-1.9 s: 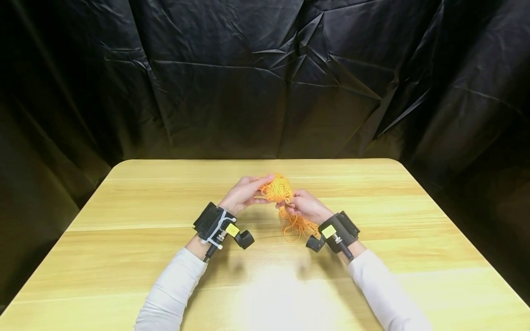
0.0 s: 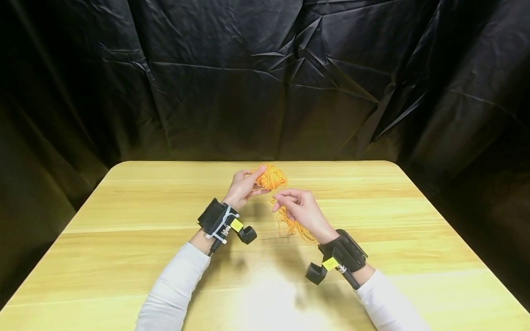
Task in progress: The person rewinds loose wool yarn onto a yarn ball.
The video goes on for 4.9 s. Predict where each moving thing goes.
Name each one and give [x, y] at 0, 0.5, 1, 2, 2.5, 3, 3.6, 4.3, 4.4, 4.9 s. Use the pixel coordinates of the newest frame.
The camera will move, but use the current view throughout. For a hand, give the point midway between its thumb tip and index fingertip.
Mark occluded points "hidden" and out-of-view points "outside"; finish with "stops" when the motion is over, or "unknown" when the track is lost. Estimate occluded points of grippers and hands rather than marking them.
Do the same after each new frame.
orange yarn ball with loose tail: [271, 178] [271, 175] [276, 188] [282, 213] [277, 204] [273, 193] [269, 182] stops
left hand: [256, 170] [260, 165] [268, 177] [276, 204] [272, 196] [264, 185] [256, 179] stops
right hand: [269, 197] [268, 205] [275, 203] [272, 189] [273, 187] [279, 186] [277, 192] [275, 188] [275, 185] [286, 175]

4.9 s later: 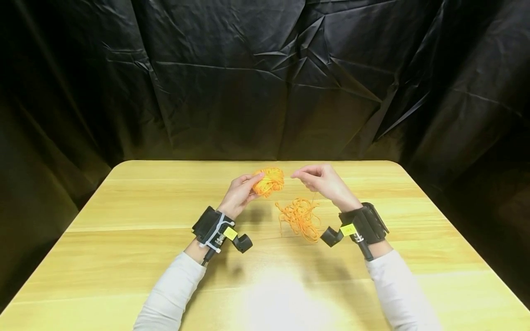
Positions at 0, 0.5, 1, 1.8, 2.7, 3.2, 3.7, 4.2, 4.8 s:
orange yarn ball with loose tail: [268, 182] [275, 182] [275, 181] [273, 187] [284, 192] [276, 184] [276, 188] [282, 198] [285, 191]
left hand: [256, 177] [262, 176] [263, 179] [263, 183] [274, 188] [265, 179] [266, 184] [272, 193] [273, 186]
right hand: [288, 175] [283, 186] [271, 200] [271, 197] [285, 178] [272, 201] [270, 203] [281, 170] [287, 195]

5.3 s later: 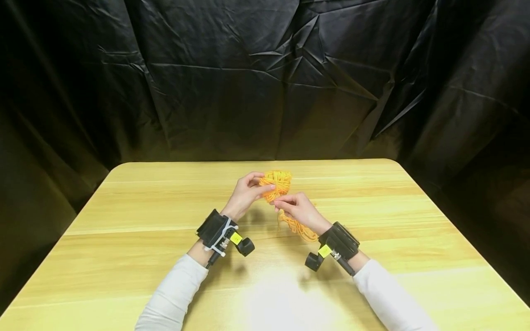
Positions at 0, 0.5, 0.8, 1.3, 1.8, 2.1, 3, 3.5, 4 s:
orange yarn ball with loose tail: [276, 186] [275, 191] [282, 199] [285, 200] [275, 181] [272, 181] [285, 198] [281, 185] [274, 182]
left hand: [264, 181] [268, 187] [272, 195] [274, 195] [265, 179] [262, 179] [275, 193] [270, 182] [264, 178]
right hand: [267, 205] [274, 191] [280, 171] [285, 191] [268, 209] [272, 205] [285, 158] [282, 194] [268, 203]

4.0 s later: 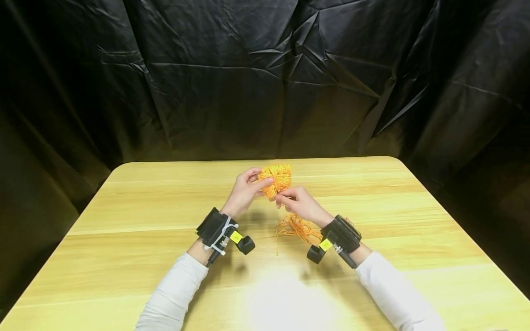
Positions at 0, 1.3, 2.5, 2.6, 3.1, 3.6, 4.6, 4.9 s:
orange yarn ball with loose tail: [275, 181] [284, 185] [280, 189] [282, 191] [287, 203] [275, 182] [281, 189] [286, 195]
left hand: [264, 177] [273, 182] [271, 185] [273, 187] [279, 200] [267, 179] [274, 188] [277, 192]
right hand: [269, 202] [283, 186] [278, 174] [279, 168] [281, 165] [276, 196] [278, 161] [280, 163]

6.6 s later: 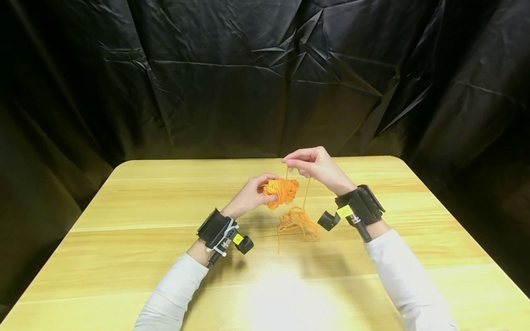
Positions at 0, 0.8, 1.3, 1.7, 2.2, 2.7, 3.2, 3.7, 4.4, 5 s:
orange yarn ball with loose tail: [281, 192] [279, 184] [262, 175] [273, 180] [272, 180] [278, 192] [280, 195] [279, 186] [272, 185] [276, 186]
left hand: [275, 189] [271, 181] [254, 174] [264, 173] [265, 173] [275, 185] [277, 190] [271, 180] stops
right hand: [279, 164] [280, 195] [322, 175] [287, 188] [276, 203] [274, 182] [273, 176] [280, 184] [279, 172] [272, 173]

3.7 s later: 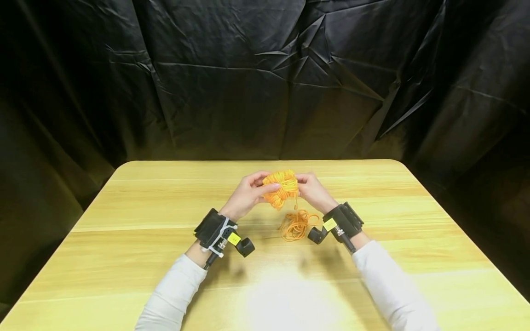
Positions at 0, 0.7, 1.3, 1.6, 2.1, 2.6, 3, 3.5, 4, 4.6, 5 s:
orange yarn ball with loose tail: [281, 188] [274, 186] [278, 187] [271, 182] [273, 181] [279, 193] [281, 202] [273, 188] [272, 180] [280, 194] [284, 201]
left hand: [273, 182] [267, 179] [269, 183] [262, 173] [265, 172] [273, 185] [276, 195] [267, 180] [264, 172] [274, 185] [277, 196]
right hand: [282, 185] [281, 174] [274, 174] [276, 182] [269, 205] [282, 190] [279, 176] [277, 182] [266, 213] [281, 188] [278, 176]

